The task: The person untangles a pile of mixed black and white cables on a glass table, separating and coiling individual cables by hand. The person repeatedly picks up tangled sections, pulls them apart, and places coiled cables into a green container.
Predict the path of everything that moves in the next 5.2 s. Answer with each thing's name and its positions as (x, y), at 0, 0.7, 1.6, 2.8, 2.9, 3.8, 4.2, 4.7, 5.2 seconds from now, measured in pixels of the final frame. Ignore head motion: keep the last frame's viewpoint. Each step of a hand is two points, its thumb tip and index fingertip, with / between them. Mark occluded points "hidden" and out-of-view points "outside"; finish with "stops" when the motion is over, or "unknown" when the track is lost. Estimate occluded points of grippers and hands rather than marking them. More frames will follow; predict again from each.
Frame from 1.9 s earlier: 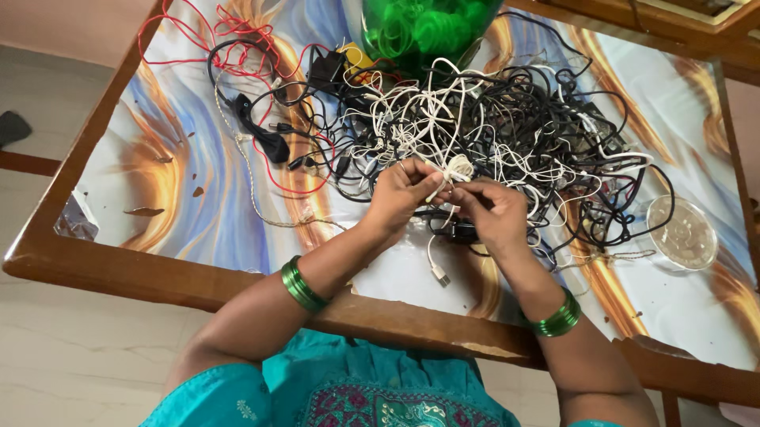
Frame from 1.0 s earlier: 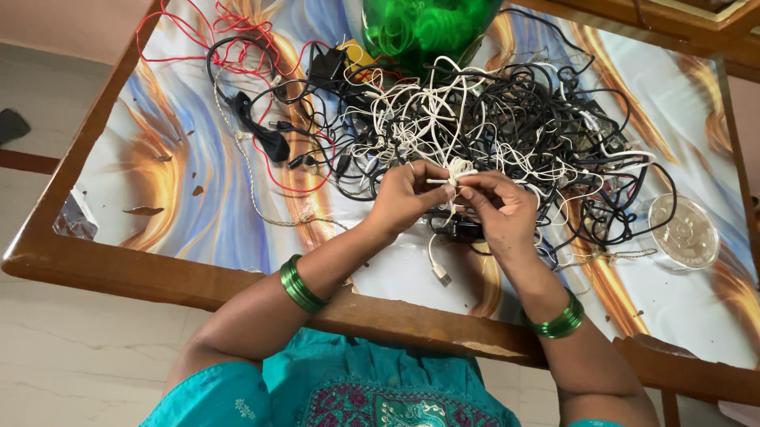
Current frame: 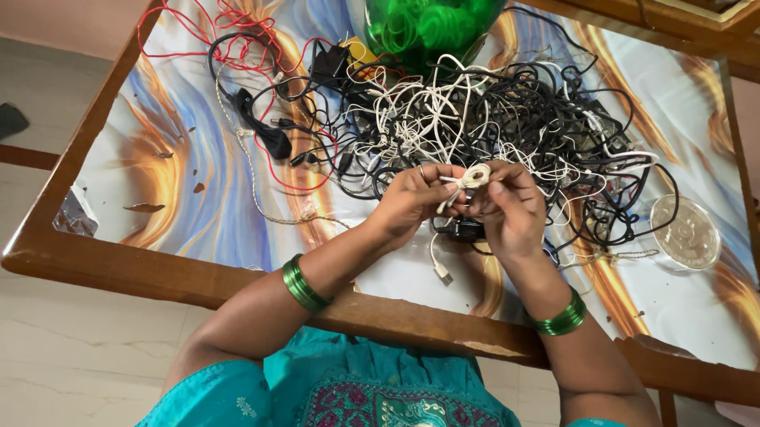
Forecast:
small coiled white cable: (473, 178) (477, 188) (466, 180) (461, 186) (461, 187) (455, 192) (483, 96) hidden hidden
left hand: (452, 186)/(466, 178) (464, 207)/(467, 198) (448, 186)/(448, 178) (449, 187)/(447, 187) (449, 189)/(448, 189) (448, 201)/(445, 198) (429, 159)/(418, 146) (414, 155)/(405, 143) (424, 163)/(407, 143)
right hand: (497, 185)/(496, 178) (490, 185)/(497, 176) (480, 189)/(479, 183) (476, 201)/(478, 204) (475, 199)/(479, 202) (460, 207)/(458, 184) (513, 94)/(515, 90) outside outside

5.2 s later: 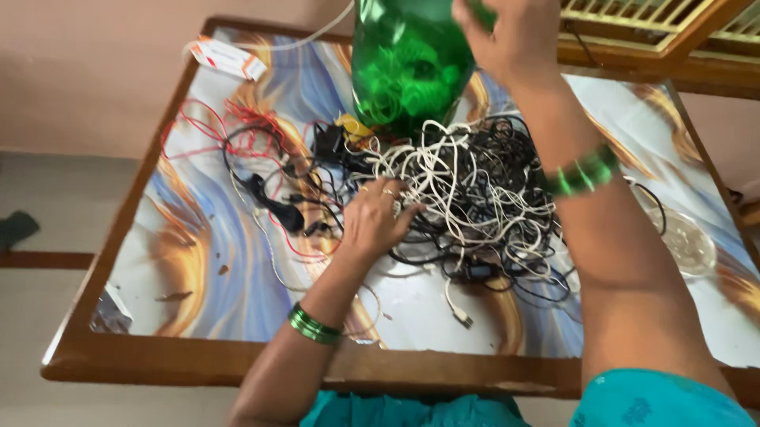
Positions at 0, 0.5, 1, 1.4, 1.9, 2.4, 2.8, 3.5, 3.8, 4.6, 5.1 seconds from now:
thick white charging cable: hidden hidden (438, 179) (443, 233) (445, 243) (521, 187) (510, 179) (470, 246) (455, 238) (476, 254) (456, 251)
left hand: (422, 207)/(404, 191) (377, 227)/(396, 192) (405, 200)/(393, 190) (426, 243)/(445, 224) (435, 249)/(446, 237) (400, 201)/(390, 202) (390, 185)/(378, 186) (461, 265)/(454, 273) (449, 247)/(453, 272) (447, 251)/(433, 260) (457, 260)/(453, 288)
right hand: (465, 46)/(474, 53) (482, 227)/(472, 217) (500, 199)/(505, 194) (438, 254)/(441, 236) (467, 258)/(462, 251) (691, 182)/(693, 185) (646, 169)/(649, 167) (479, 238)/(479, 233) (471, 241)/(464, 231) (495, 246)/(498, 242) (461, 245)/(451, 239)

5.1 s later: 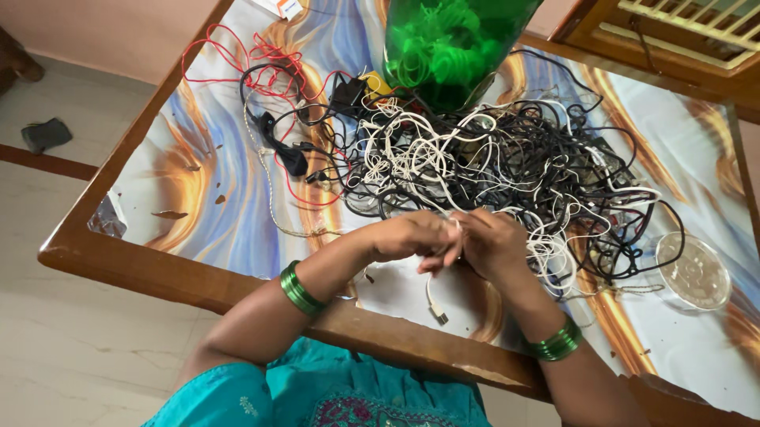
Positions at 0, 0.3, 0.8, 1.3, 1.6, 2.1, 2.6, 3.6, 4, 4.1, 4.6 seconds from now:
thick white charging cable: (457, 228) (433, 206) (452, 204) (464, 219) (414, 184) (441, 198) (265, 91) (453, 229) (424, 187) (405, 171) (434, 191)
left hand: (454, 235)/(445, 263) (410, 162)/(432, 181) (452, 216)/(433, 217) (456, 238)/(442, 267) (392, 143)/(426, 156) (451, 222)/(416, 217) (307, 87)/(285, 122) (467, 265)/(436, 262) (407, 175)/(430, 209) (385, 153)/(418, 164) (456, 218)/(432, 218)
right hand: (465, 226)/(456, 217) (442, 237)/(442, 225) (497, 214)/(494, 212) (504, 201)/(489, 192) (443, 228)/(440, 220) (508, 202)/(508, 209) (655, 184)/(662, 172) (496, 222)/(480, 213) (466, 229)/(460, 216) (453, 236)/(455, 230) (470, 234)/(470, 230)

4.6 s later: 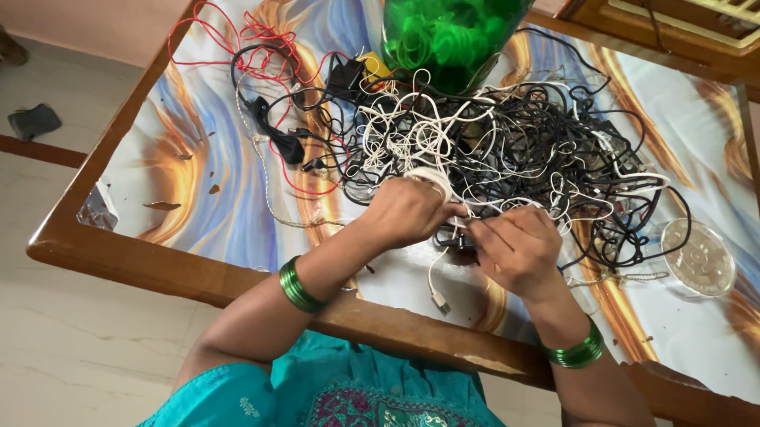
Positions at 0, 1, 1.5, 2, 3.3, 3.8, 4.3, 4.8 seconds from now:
thick white charging cable: (435, 183) (394, 153) (460, 194) (452, 210) (456, 201) (466, 207) stops
left hand: (457, 210)/(432, 210) (381, 124)/(393, 164) (444, 182)/(436, 221) (436, 180)/(424, 225) (447, 192)/(442, 188) (461, 209)/(449, 203) (463, 213)/(459, 202) (464, 212)/(455, 201)
right hand: (472, 227)/(473, 223) (456, 222)/(466, 205) (479, 212)/(488, 185) (451, 232)/(439, 221) (462, 219)/(468, 216) (455, 223)/(463, 205) (466, 219)/(463, 195) (472, 220)/(476, 182)

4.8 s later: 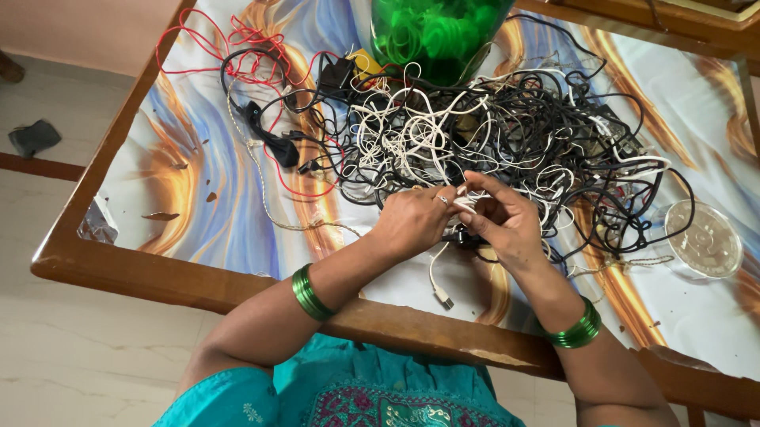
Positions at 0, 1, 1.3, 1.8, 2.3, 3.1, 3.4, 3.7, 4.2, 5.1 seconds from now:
thick white charging cable: (464, 204) (465, 213) (465, 216) (465, 218) (465, 205) (454, 188) (463, 195) (470, 204) (463, 215) (454, 202)
left hand: (458, 209)/(449, 198) (452, 221)/(448, 210) (462, 226)/(451, 213) (465, 227)/(456, 212) (452, 216)/(450, 201) (446, 184)/(450, 168) (454, 195)/(459, 179) (459, 211)/(478, 190) (453, 206)/(469, 196) (445, 206)/(448, 196)
right hand: (466, 217)/(469, 179) (467, 217)/(470, 210) (470, 215)/(473, 206) (475, 216)/(470, 212) (489, 211)/(473, 207) (493, 198)/(495, 196) (467, 212)/(482, 188) (483, 208)/(480, 200) (484, 215)/(485, 217) (479, 219)/(467, 197)

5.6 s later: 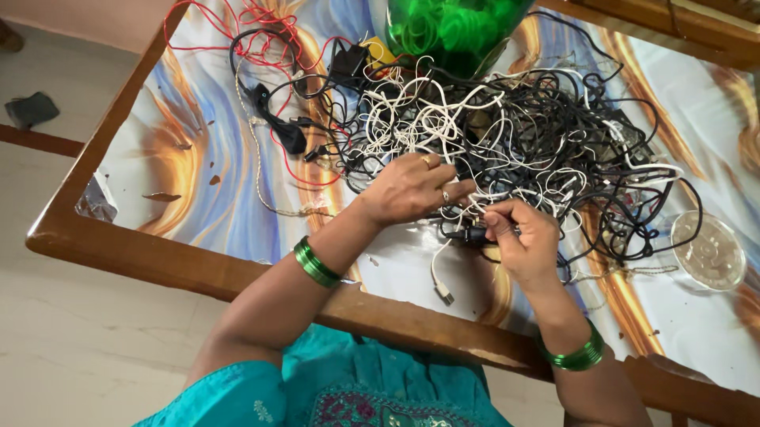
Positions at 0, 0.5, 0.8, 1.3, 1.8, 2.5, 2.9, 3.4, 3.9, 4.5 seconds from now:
thick white charging cable: (473, 202) (464, 190) (500, 79) outside hidden hidden hidden hidden hidden hidden
tangled white cable: (451, 119) (451, 119) (451, 119) (451, 119) (451, 119) (407, 85) (432, 132) (430, 103) (436, 112) (503, 180)
left hand: (457, 199)/(470, 184) (458, 195)/(459, 174) (446, 170)/(430, 114) (447, 174)/(437, 121) (442, 183)/(437, 129) (348, 99)/(360, 97) (419, 166)/(411, 162) (371, 140)/(376, 124) (418, 155)/(407, 151) (439, 187)/(438, 181)
right hand: (487, 213)/(487, 216) (480, 188)/(474, 187) (557, 56)/(549, 65) outside unknown

